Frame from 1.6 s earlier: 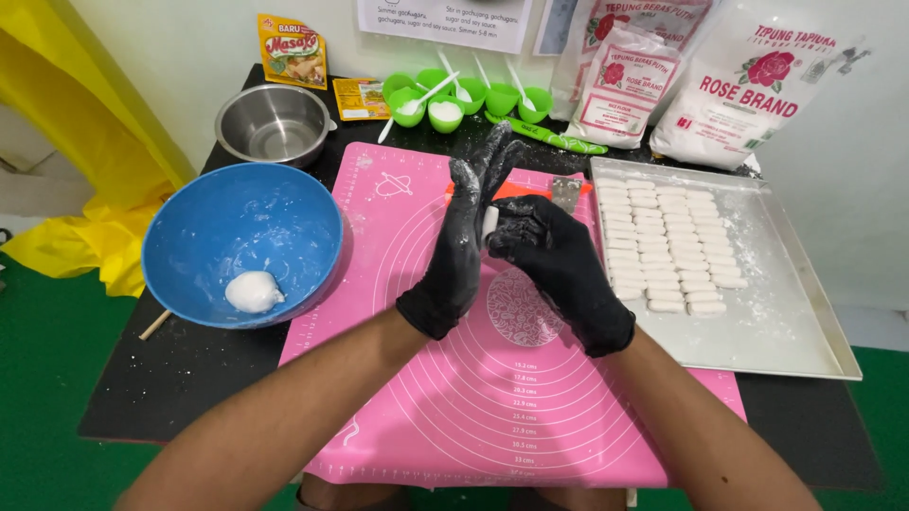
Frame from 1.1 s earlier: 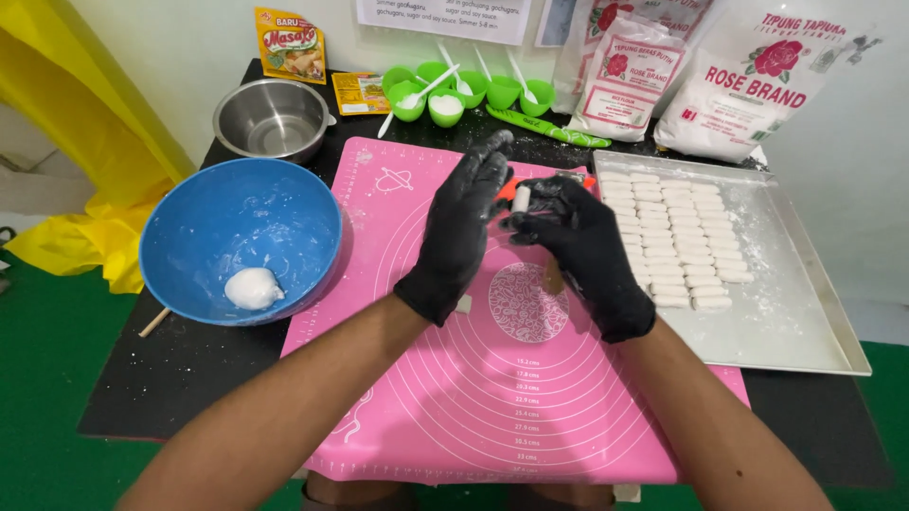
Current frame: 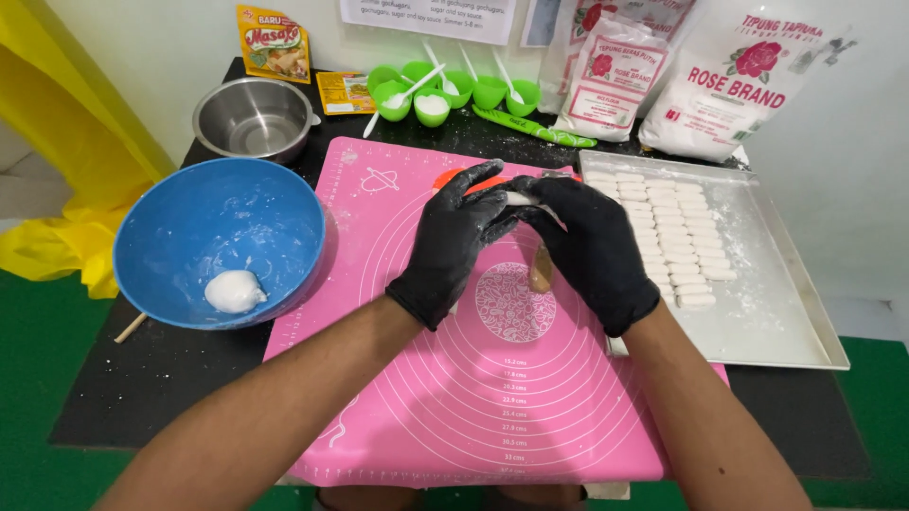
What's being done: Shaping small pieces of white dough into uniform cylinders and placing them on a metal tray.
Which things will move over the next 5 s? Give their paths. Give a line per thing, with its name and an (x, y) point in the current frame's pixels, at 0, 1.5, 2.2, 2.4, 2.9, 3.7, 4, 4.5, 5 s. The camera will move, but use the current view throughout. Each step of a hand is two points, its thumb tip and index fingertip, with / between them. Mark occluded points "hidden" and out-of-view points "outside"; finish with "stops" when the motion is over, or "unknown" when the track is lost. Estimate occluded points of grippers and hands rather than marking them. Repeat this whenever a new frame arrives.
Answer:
small white dough cylinder: (521, 199) (528, 203) (541, 192) (532, 200) (531, 207) (657, 194) (693, 273) (733, 290) (725, 288)
left hand: (507, 190)/(501, 165) (505, 194)/(507, 168) (511, 181)/(520, 170) (529, 200)/(519, 180) (519, 200)/(509, 181) (516, 200)/(520, 177) (533, 217)/(540, 191) (535, 223)/(544, 199) (533, 222)/(543, 202)
right hand: (515, 212)/(519, 184) (518, 218)/(536, 184) (523, 206)/(541, 171) (520, 215)/(533, 184) (525, 222)/(535, 194) (630, 203)/(649, 181) (673, 282)/(689, 257) (732, 298)/(734, 275) (723, 297)/(721, 276)

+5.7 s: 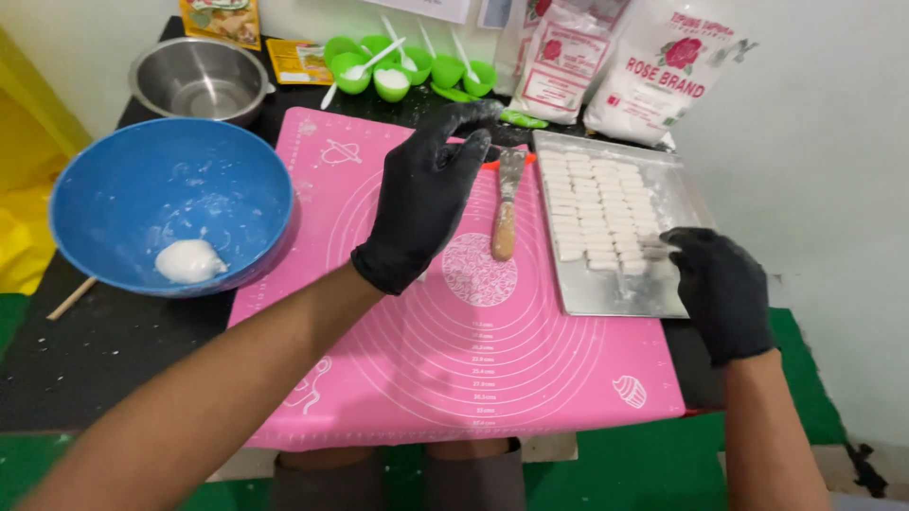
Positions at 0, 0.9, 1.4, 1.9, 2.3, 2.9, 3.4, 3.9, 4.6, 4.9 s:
small white dough cylinder: hidden (412, 268) (412, 268) (412, 268) (412, 268) (412, 268) (412, 274) (416, 306) (427, 298) (429, 299)
metal scraper with wooden handle: (507, 204) (490, 139) (455, 161) (445, 161) (436, 163) (424, 180) (422, 185) (416, 214) (430, 209) (441, 209)
left hand: (478, 139)/(492, 110) (403, 136)/(413, 112) (415, 139)/(422, 135) (416, 157)/(422, 159) (416, 153)/(420, 150) (412, 149)/(418, 144) (415, 151)/(423, 151) (416, 146)/(436, 158) (413, 154)/(427, 152) (391, 137)/(426, 141)
right hand: (680, 257)/(664, 239) (470, 168)/(471, 151) (440, 192)/(444, 162) (420, 198)/(435, 184) (422, 199)/(432, 184) (405, 221)/(423, 209) (408, 227)/(422, 222) (406, 259)/(407, 232) (439, 242)/(432, 227) (446, 240)/(437, 228)

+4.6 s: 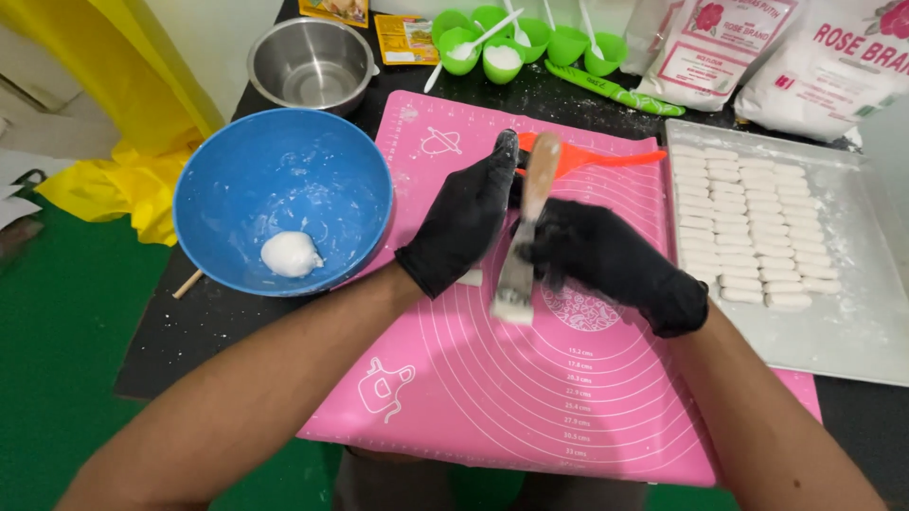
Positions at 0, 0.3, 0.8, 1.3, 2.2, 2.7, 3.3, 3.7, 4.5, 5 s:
small white dough cylinder: (513, 312) (515, 315) (503, 409) (485, 395) (466, 307) (473, 338) (549, 185) (552, 174) (545, 190) (549, 178)
metal scraper with wooden handle: (528, 220) (540, 222) (503, 320) (497, 306) (515, 227) (520, 240) (651, 160) (659, 169) stops
left hand: (515, 156)/(530, 151) (492, 136)/(531, 139) (490, 129)/(525, 132) (490, 126)/(527, 131) (479, 119)/(525, 131) (483, 116)/(523, 128) (543, 176)/(538, 143) (574, 176)/(564, 140) (561, 179)/(557, 152) (554, 180)/(549, 138)
right hand: (532, 253)/(526, 234) (541, 253)/(532, 237) (521, 360)/(501, 334) (509, 336)/(500, 322) (504, 254)/(507, 247) (528, 278)/(506, 258) (606, 169)/(635, 148) (603, 180)/(639, 154) stops

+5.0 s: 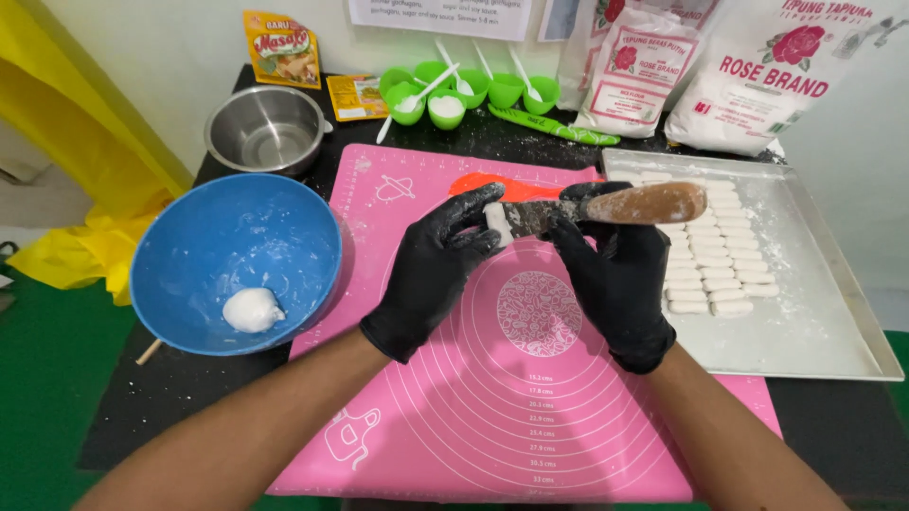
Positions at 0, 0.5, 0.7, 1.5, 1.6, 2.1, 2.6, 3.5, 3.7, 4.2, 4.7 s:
small white dough cylinder: (498, 223) (493, 221) (497, 217) (498, 247) (500, 248) (497, 257) (488, 238) (500, 235) (496, 232) (497, 230) (511, 226)
metal scraper with wooden handle: (596, 209) (590, 214) (585, 228) (576, 223) (580, 220) (581, 210) (673, 168) (567, 230) (566, 234) (577, 189) (577, 189)
left hand: (501, 226)/(494, 187) (498, 230)/(485, 190) (505, 230)/(485, 187) (509, 237)/(506, 221) (510, 240)/(508, 223) (514, 254)/(514, 228) (501, 233)/(500, 217) (506, 234)/(503, 218) (506, 232)/(502, 215) (508, 232)/(497, 210) (498, 224)/(506, 203)
right hand: (551, 220)/(576, 196) (552, 219)/(576, 194) (544, 230)/(571, 200) (537, 238)/(552, 211) (541, 237)/(555, 209) (543, 227)/(562, 196) (637, 157)/(646, 168) (564, 231)/(557, 203) (572, 227)/(559, 207) (515, 252)/(525, 217) (518, 242)/(529, 209)

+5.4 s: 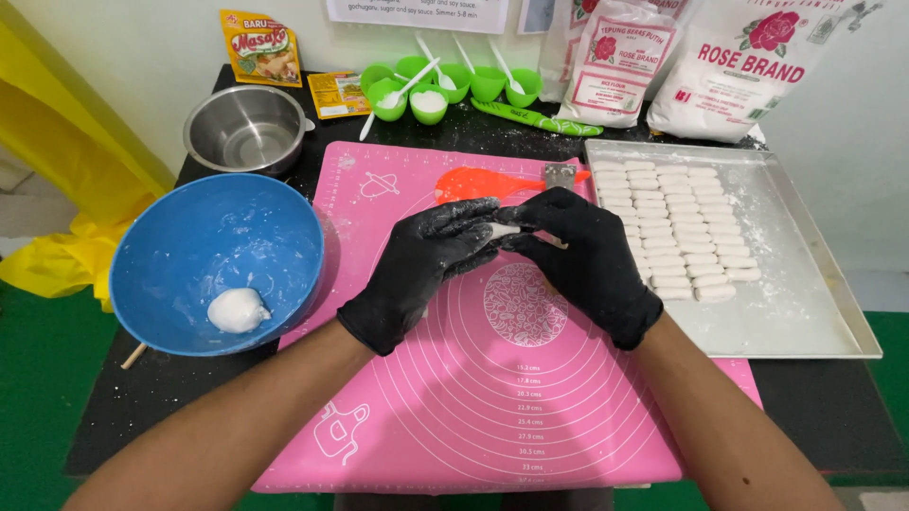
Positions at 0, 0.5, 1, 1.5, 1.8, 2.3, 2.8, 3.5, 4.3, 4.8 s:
small white dough cylinder: (500, 231) (500, 235) (503, 233) (506, 228) (490, 214) (481, 204) (494, 225) (499, 226) (508, 219) (511, 228)
left hand: (491, 227)/(490, 203) (488, 231)/(489, 203) (492, 222)/(495, 201) (493, 223)/(493, 195) (494, 227)/(489, 193) (474, 204)/(473, 189) (491, 223)/(485, 194) (486, 215)/(491, 187) (481, 213)/(492, 196) (495, 222)/(496, 202)
right hand: (500, 242)/(505, 214) (494, 247)/(499, 218) (496, 247)/(503, 216) (489, 246)/(500, 206) (511, 230)/(523, 198) (497, 226)/(508, 195) (501, 238)/(510, 209) (497, 242)/(510, 213) (499, 233)/(514, 201) (499, 244)/(507, 207)

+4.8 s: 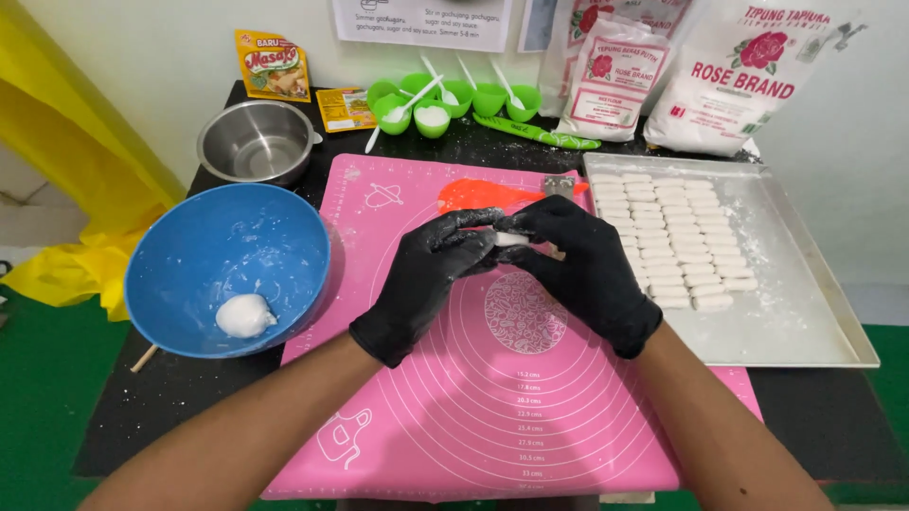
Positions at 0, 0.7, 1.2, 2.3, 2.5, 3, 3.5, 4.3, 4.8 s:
small white dough cylinder: (508, 238) (464, 273) (477, 253) (515, 298) (487, 283) (499, 235) (498, 238) (478, 229) (492, 248)
left hand: (494, 233)/(495, 213) (450, 203)/(518, 217) (457, 206)/(511, 220) (474, 230)/(533, 245) (431, 202)/(506, 210) (470, 221)/(499, 219) (486, 229)/(509, 235) (464, 212)/(486, 223) (485, 232)/(499, 234)
right hand: (497, 253)/(505, 218) (453, 291)/(466, 260) (488, 241)/(499, 220) (528, 202)/(548, 166) (497, 234)/(506, 210) (482, 252)/(498, 211) (482, 251)/(493, 220) (485, 251)/(493, 226) (465, 277)/(487, 212)

